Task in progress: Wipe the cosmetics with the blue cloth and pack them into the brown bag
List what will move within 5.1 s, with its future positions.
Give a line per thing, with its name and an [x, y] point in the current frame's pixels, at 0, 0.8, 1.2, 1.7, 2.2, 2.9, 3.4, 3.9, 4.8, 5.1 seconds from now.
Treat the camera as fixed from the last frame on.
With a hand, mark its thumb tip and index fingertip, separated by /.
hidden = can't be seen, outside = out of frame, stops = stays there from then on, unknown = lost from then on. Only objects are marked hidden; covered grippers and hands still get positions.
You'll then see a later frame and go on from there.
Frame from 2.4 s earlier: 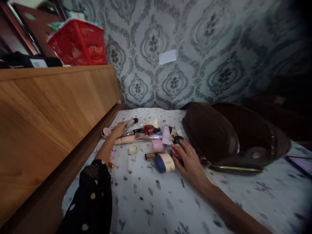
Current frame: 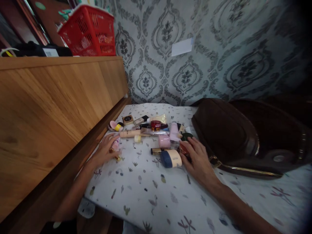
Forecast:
cream yellow tube: [158, 119] [158, 119] [158, 119] [158, 119] [159, 116] [158, 111] stops
shiny silver tube: [157, 133] [157, 133] [157, 133] [157, 133] [157, 133] [157, 133] [159, 128] [161, 126] [153, 127] [153, 127]
small dark red jar: [156, 125] [156, 125] [156, 125] [156, 125] [154, 124] [153, 119] stops
small pale yellow jar: [138, 138] [138, 138] [138, 139] hidden hidden hidden [122, 142] stops
small gold bottle: [116, 155] [110, 147] [108, 144] stops
left hand: [119, 150]/[120, 137] [118, 135]/[119, 130] [139, 140]/[140, 134] [142, 132]/[142, 126] [159, 119]/[159, 115] [154, 113]/[155, 112] [154, 131]/[153, 128] [157, 127]/[158, 125] [176, 139]/[177, 130] [175, 144]/[178, 129]
right hand: [182, 152]/[178, 141] [181, 152]/[178, 142] [181, 152]/[179, 142] [182, 152]/[179, 142] [182, 152]/[179, 142] [183, 152]/[180, 142] [183, 152]/[179, 142] [184, 151]/[190, 139] [184, 155]/[187, 142] [184, 155]/[187, 142]

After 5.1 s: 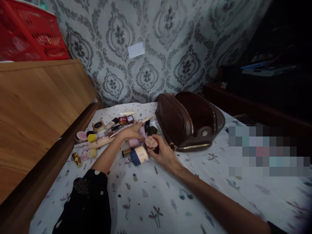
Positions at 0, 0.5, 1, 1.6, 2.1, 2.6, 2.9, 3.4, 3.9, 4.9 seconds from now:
red jar with rose-gold lid: [152, 144] [153, 143] [153, 149] [157, 153] stops
blue cloth: [123, 134] [123, 134] [123, 134] [123, 134] [123, 134] [123, 134] [123, 134] [123, 134] [122, 132] [118, 128]
beige bottle with navy cap: [139, 155] [139, 155] [139, 155] [139, 163] [141, 167] [139, 160] [139, 160] [139, 160] [141, 153] [141, 151]
dark green round jar: [152, 131] [152, 131] [152, 131] [152, 131] [151, 130] [147, 142] [147, 142] [146, 144] [143, 150] [143, 150]
round pink jar: [134, 142] [134, 142] [128, 138] [130, 131] stops
black and gold lipstick: [127, 152] [127, 152] [127, 152] [127, 152] [127, 152] [127, 152] [127, 152] [127, 152] [126, 153] [115, 163]
long peach tube: [102, 142] [102, 142] [102, 142] [102, 142] [102, 142] [109, 139] [111, 145] [112, 149] [97, 150] [97, 150]
left hand: [143, 140]/[144, 125] [141, 131]/[143, 125] [126, 135]/[130, 131] [139, 169]/[144, 157] [142, 179]/[143, 164] [110, 142]/[107, 135] [102, 141]/[105, 143] [109, 138]/[112, 137] [137, 135]/[142, 135] [113, 125]/[115, 126]
right hand: [150, 148]/[151, 136] [149, 149]/[152, 133] [150, 149]/[149, 143] [165, 136]/[159, 139] [147, 132]/[148, 125] [144, 138]/[143, 138] [148, 139]/[146, 140] [154, 139]/[151, 136] [149, 148]/[148, 141] [151, 158]/[146, 141]

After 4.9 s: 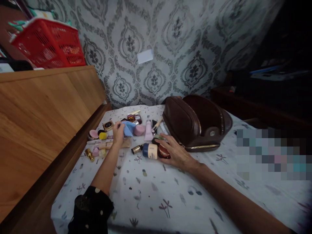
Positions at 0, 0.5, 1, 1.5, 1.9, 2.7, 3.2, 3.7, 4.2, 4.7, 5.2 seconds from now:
blue cloth: [128, 128] [126, 134] [146, 141] [131, 136] [139, 140] [157, 151] [154, 151] [151, 152] [152, 151] [150, 152] [150, 149]
beige bottle with navy cap: [150, 151] [150, 151] [152, 150] [134, 137] stops
left hand: [124, 124]/[125, 126] [123, 123]/[124, 125] [155, 145]/[153, 141] [134, 140]/[138, 134] [148, 147]/[155, 143] [162, 157]/[161, 139] [160, 155]/[157, 143] [157, 151]/[153, 148] [161, 158]/[156, 144] [160, 156]/[153, 151] [155, 149]/[150, 141]
right hand: [159, 156]/[155, 141] [159, 153]/[159, 134] [164, 154]/[162, 130] [162, 155]/[158, 133] [160, 159]/[155, 135] [160, 159]/[156, 137] [160, 160]/[156, 137] [161, 159]/[157, 147] [158, 164]/[155, 139] [162, 165]/[159, 135] [158, 164]/[158, 147]

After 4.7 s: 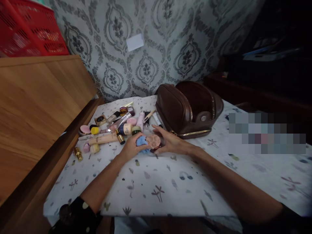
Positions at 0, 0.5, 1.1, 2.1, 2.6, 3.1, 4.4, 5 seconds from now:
left hand: [152, 146]/[146, 141] [147, 139]/[142, 132] [144, 137]/[145, 133] [154, 148]/[150, 133] [143, 138]/[146, 132] [143, 135]/[146, 136] [149, 143]/[153, 143] [151, 143]/[150, 131]
right hand: [155, 154]/[151, 125] [151, 154]/[151, 137] [153, 151]/[148, 129] [151, 152]/[147, 127] [150, 152]/[149, 139] [149, 154]/[147, 124] [148, 150]/[153, 144] [156, 125]/[150, 140]

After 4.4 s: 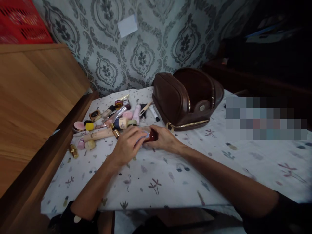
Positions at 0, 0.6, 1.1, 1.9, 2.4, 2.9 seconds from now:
red jar with rose-gold lid: [151, 135] [151, 131] [152, 133] [151, 133] [149, 133] [151, 127]
left hand: [145, 137]/[149, 136] [147, 137]/[145, 124] [145, 135]/[143, 128] [143, 138]/[149, 132] [139, 134]/[145, 129] [142, 138]/[151, 131]
right hand: [144, 144]/[149, 137] [152, 118]/[146, 133] [152, 121]/[147, 131] [147, 124]/[152, 130] [145, 129]/[147, 130] [153, 120]/[147, 132]

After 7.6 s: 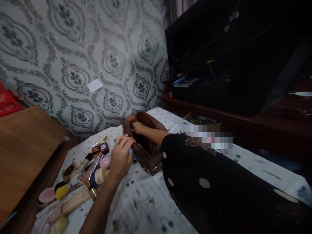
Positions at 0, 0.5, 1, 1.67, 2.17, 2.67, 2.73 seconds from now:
blue cloth: [130, 151] [131, 142] [128, 151] hidden hidden hidden hidden
brown leather bag: [145, 144] [151, 144] [153, 150] [151, 146] [152, 147] [155, 151] [154, 151]
left hand: [130, 147]/[137, 143] [127, 143]/[137, 138] [126, 151]/[134, 150] [123, 158]/[128, 155] [125, 160]/[129, 161] [123, 144]/[135, 135] [124, 145]/[135, 142]

